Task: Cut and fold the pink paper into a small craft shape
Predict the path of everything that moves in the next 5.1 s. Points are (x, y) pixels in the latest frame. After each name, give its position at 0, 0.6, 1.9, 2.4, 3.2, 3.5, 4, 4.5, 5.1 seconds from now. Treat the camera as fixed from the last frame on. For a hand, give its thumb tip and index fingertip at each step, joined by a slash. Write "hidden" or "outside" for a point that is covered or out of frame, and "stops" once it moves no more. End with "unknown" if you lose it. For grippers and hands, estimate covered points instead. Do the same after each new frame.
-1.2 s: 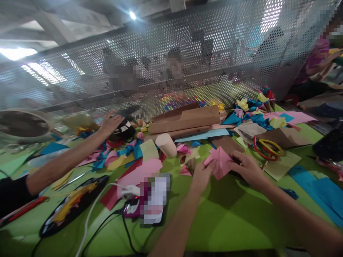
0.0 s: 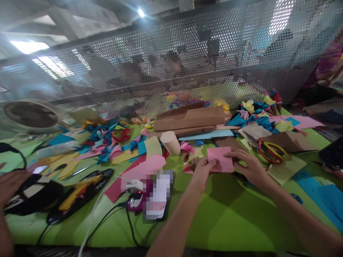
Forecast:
left hand: (219, 160)/(218, 159) (217, 159)/(213, 150) (223, 162)/(229, 159) (227, 162)/(230, 161) (224, 161)/(228, 161) (224, 161)/(228, 160) (227, 163)/(228, 164) (224, 162)/(224, 167) (221, 160)/(221, 167)
right hand: (234, 162)/(225, 156) (232, 162)/(226, 150) (233, 159)/(236, 163) (231, 160)/(237, 164) (230, 159)/(232, 152) (230, 159)/(235, 160) (230, 158)/(236, 160) (230, 159)/(230, 158) (234, 155)/(235, 159)

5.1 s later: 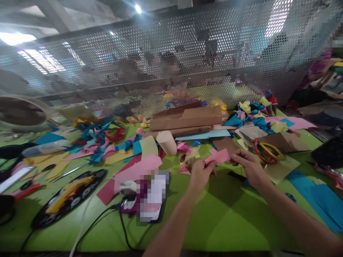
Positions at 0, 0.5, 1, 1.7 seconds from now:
right hand: (230, 155)/(231, 159) (227, 160)/(229, 162) (227, 158)/(231, 163) (223, 163)/(223, 164)

